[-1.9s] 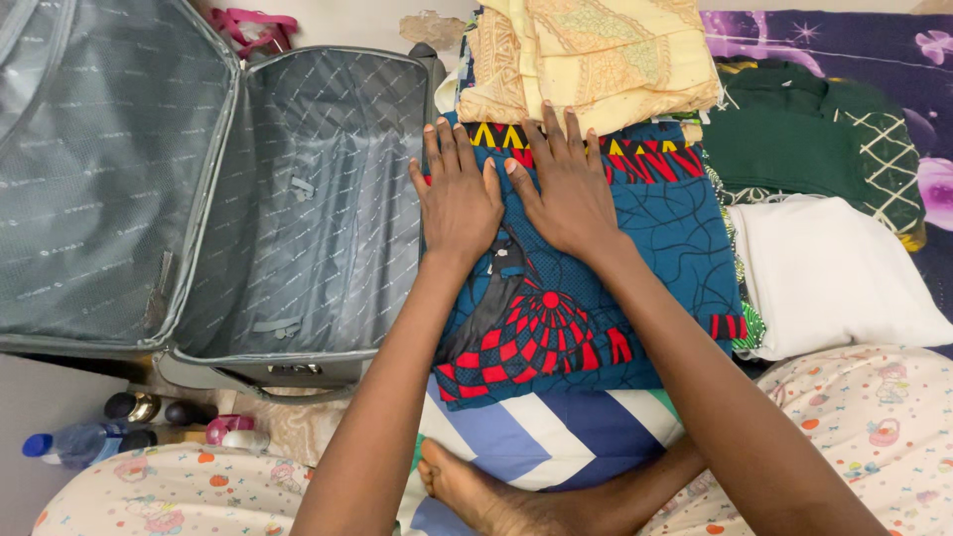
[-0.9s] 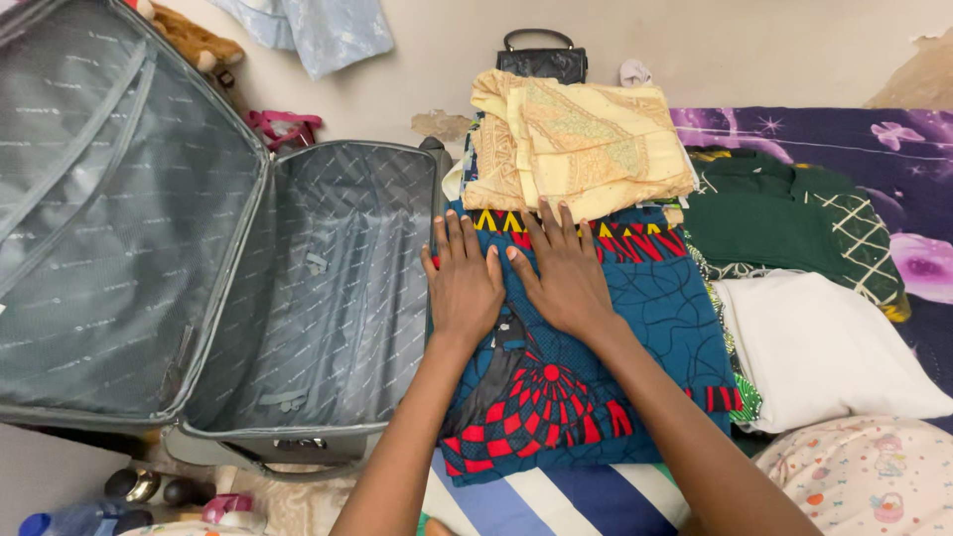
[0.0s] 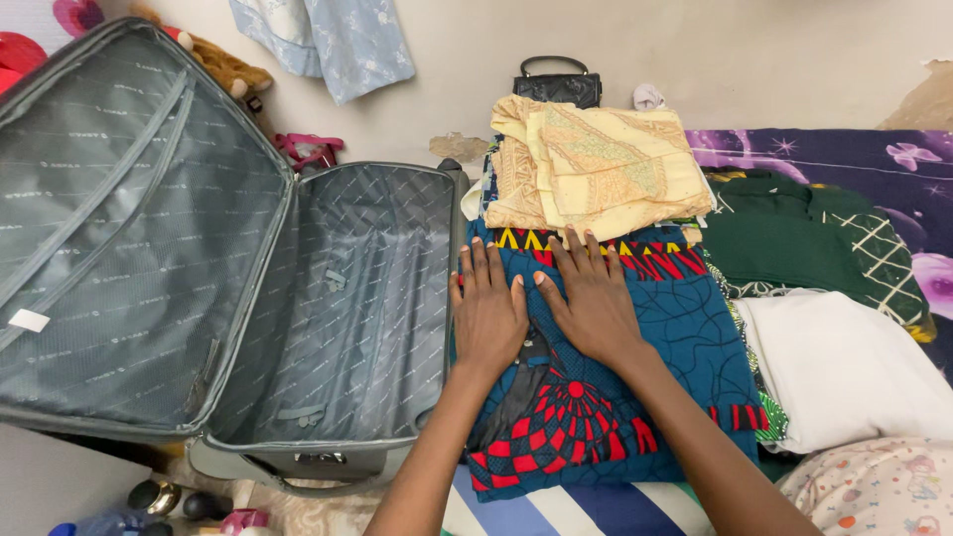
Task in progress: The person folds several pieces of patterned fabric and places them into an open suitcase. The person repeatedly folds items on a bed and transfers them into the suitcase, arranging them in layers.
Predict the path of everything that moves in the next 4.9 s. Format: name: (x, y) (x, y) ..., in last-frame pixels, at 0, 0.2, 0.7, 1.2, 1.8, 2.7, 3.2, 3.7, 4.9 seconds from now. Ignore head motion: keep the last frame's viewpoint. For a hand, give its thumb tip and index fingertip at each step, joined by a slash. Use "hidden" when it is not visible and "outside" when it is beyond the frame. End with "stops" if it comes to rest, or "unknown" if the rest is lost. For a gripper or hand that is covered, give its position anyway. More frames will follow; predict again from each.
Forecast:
cream embroidered cloth: (605, 165) (605, 165) (605, 165) (608, 176) (593, 168) (595, 170) (592, 185) (567, 196) (557, 237)
left hand: (519, 279)/(487, 246) (518, 278)/(487, 245) (571, 252)/(537, 207) (591, 221)/(583, 184) (630, 234)/(605, 177) (629, 244)/(593, 186) (637, 226)/(616, 177) (586, 250)/(578, 221) (511, 224)/(505, 232)
right hand: (539, 278)/(557, 236) (538, 279)/(557, 237) (578, 257)/(600, 212) (665, 203)/(701, 181) (655, 190)/(685, 162) (639, 200)/(672, 165) (645, 203)/(680, 170) (614, 258)/(630, 212) (621, 227)/(632, 215)

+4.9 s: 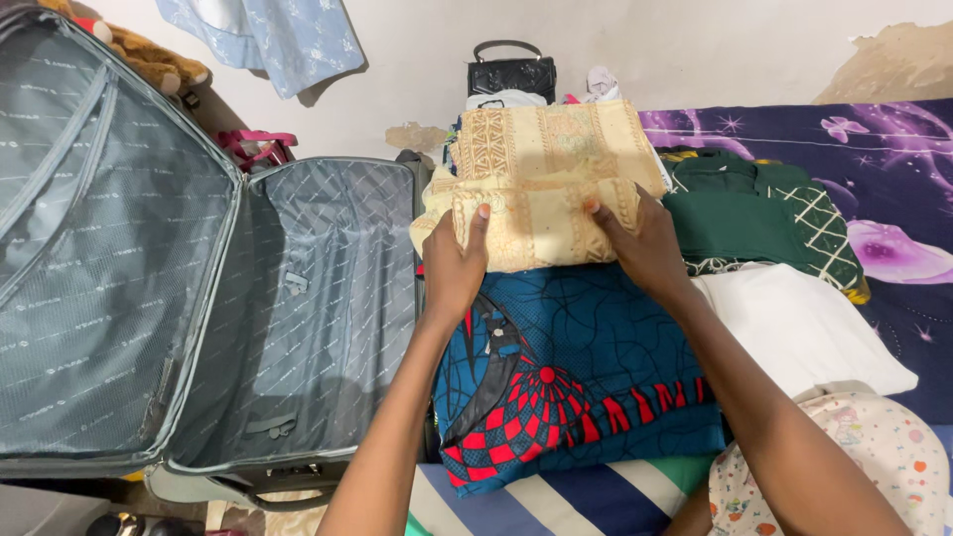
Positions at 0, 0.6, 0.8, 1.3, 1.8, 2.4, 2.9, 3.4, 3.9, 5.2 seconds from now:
cream embroidered cloth: (529, 220) (527, 224) (533, 225) (536, 229) (537, 218) (526, 209) (529, 206) (533, 186) (476, 175) (309, 318)
left hand: (482, 209)/(476, 218) (504, 242)/(517, 208) (510, 277)/(503, 213) (481, 282)/(490, 221) (479, 213)/(463, 196) (475, 185)/(435, 217) (476, 188)/(443, 200) (466, 174)/(445, 180) (392, 169)/(395, 167) (257, 323)/(265, 320)
right hand: (592, 207)/(601, 194) (578, 216)/(610, 202) (582, 211)/(603, 183) (603, 265)/(596, 218) (606, 210)/(612, 200) (585, 190)/(650, 208) (593, 187)/(611, 195) (611, 172)/(606, 159) (567, 160)/(568, 146) (366, 302)/(377, 298)

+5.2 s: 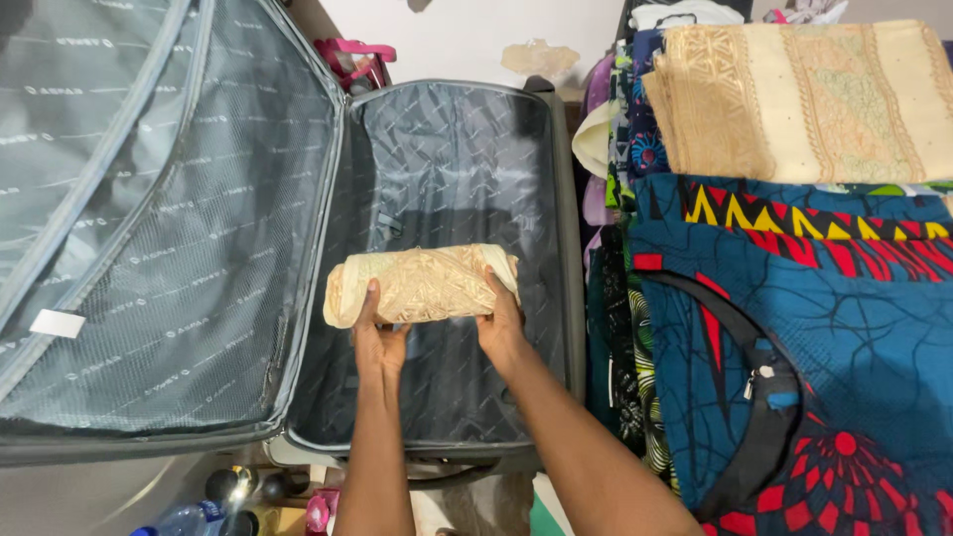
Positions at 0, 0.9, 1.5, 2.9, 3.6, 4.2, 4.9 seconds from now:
cream embroidered cloth: (423, 284) (415, 294) (431, 264) (428, 211) (427, 205) (428, 208) (404, 216)
open gray suitcase: (305, 238) (315, 242) (343, 228) stops
left hand: (372, 288)/(371, 281) (393, 278)/(379, 270) (410, 245)/(389, 239) (397, 209)/(396, 211) (409, 236)/(409, 198) (418, 233)/(410, 204) (508, 133)/(502, 85)
right hand: (488, 271)/(494, 265) (429, 442)/(415, 458) (430, 444)/(418, 467) (467, 209)/(467, 213) (450, 232)/(439, 203) (453, 233)/(445, 200) (533, 138)/(539, 82)

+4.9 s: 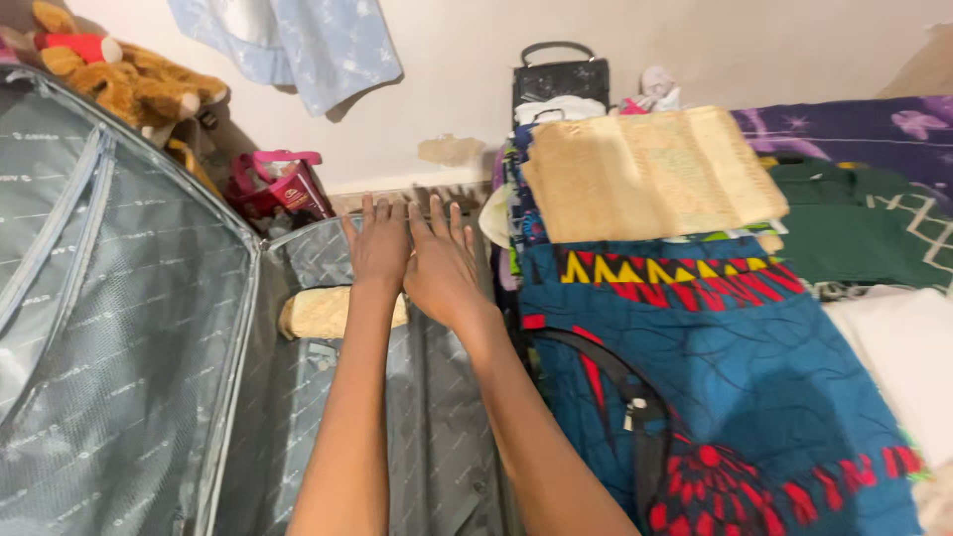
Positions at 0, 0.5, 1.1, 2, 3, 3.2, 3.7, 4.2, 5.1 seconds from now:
cream cloth with patterned gold bands: (651, 174) (651, 174) (651, 174) (603, 179) (615, 187) (614, 190) (611, 204) (620, 222) (603, 223)
left hand: (409, 243)/(395, 199) (628, 249)/(629, 213) (675, 254)/(651, 223) (620, 246)/(614, 214) (602, 217)/(591, 203) (595, 219)/(588, 199) (586, 201)/(579, 205) (593, 207)/(582, 225) (655, 276)/(648, 231)
right hand: (418, 259)/(415, 204) (712, 258)/(708, 217) (728, 248)/(724, 223) (764, 241)/(757, 214) (800, 214)/(815, 210) (795, 220)/(819, 206) (829, 207)/(818, 218) (804, 215)/(805, 221) (780, 275)/(771, 234)

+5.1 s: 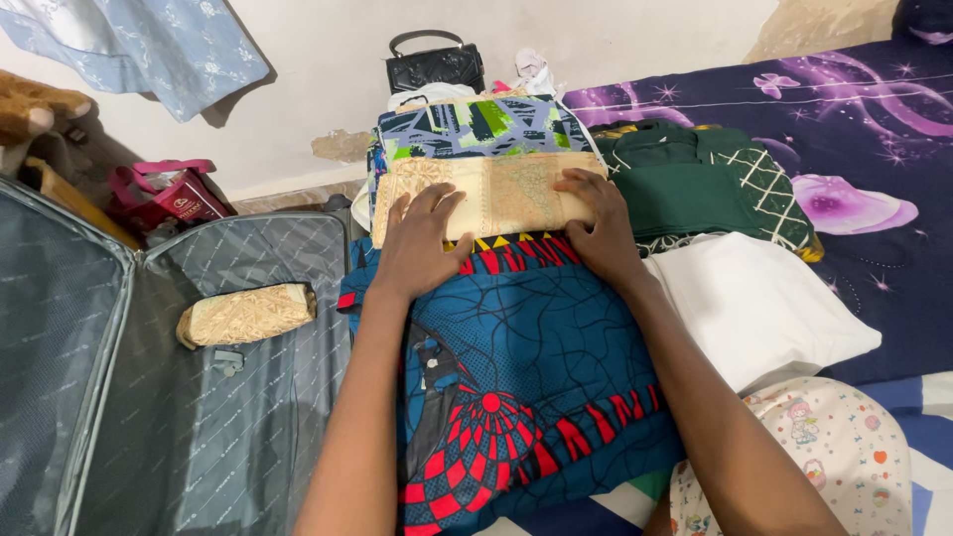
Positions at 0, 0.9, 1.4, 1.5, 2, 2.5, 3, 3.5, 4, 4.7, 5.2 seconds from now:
cream cloth with patterned gold bands: (491, 197) (500, 201) (485, 192) (486, 193) (472, 171) (305, 229) (207, 337) (257, 369) (289, 350) (299, 382) (282, 350)
left hand: (464, 237)/(456, 196) (422, 207)/(409, 207) (409, 201)/(402, 206) (427, 214)/(413, 200) (380, 171)/(380, 162) (158, 231)/(194, 220) (101, 367)/(123, 358) (197, 387)/(191, 388) (242, 370)/(232, 361) (217, 419)/(231, 403) (245, 370)/(252, 360)
right hand: (575, 224)/(560, 188) (585, 181)/(591, 168) (581, 177)/(581, 189) (580, 170)/(581, 186) (576, 133)/(571, 144) (413, 151)/(419, 160) (270, 273)/(284, 275) (319, 330)/(326, 326) (343, 340)/(343, 326) (369, 340)/(371, 350) (331, 339)/(338, 328)

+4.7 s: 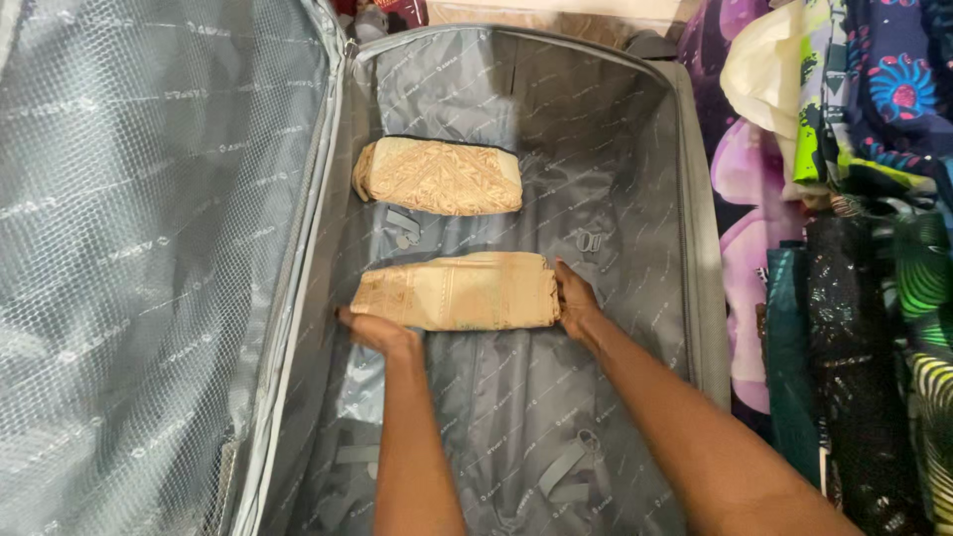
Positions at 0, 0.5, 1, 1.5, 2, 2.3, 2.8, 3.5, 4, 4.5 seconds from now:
cream cloth with patterned gold bands: (454, 292) (450, 244) (445, 246) (446, 247) (428, 273) stops
left hand: (345, 308)/(361, 290) (392, 254)/(398, 242) (401, 254)/(398, 247) (496, 284)/(473, 250) (496, 289)/(491, 240) (488, 283)/(488, 207) (789, 241)/(838, 101) outside outside outside
right hand: (556, 265)/(546, 276) (531, 255)/(533, 239) (533, 251)/(539, 235) (502, 286)/(500, 245) (523, 309)/(526, 253) (560, 277)/(567, 205) outside outside outside outside

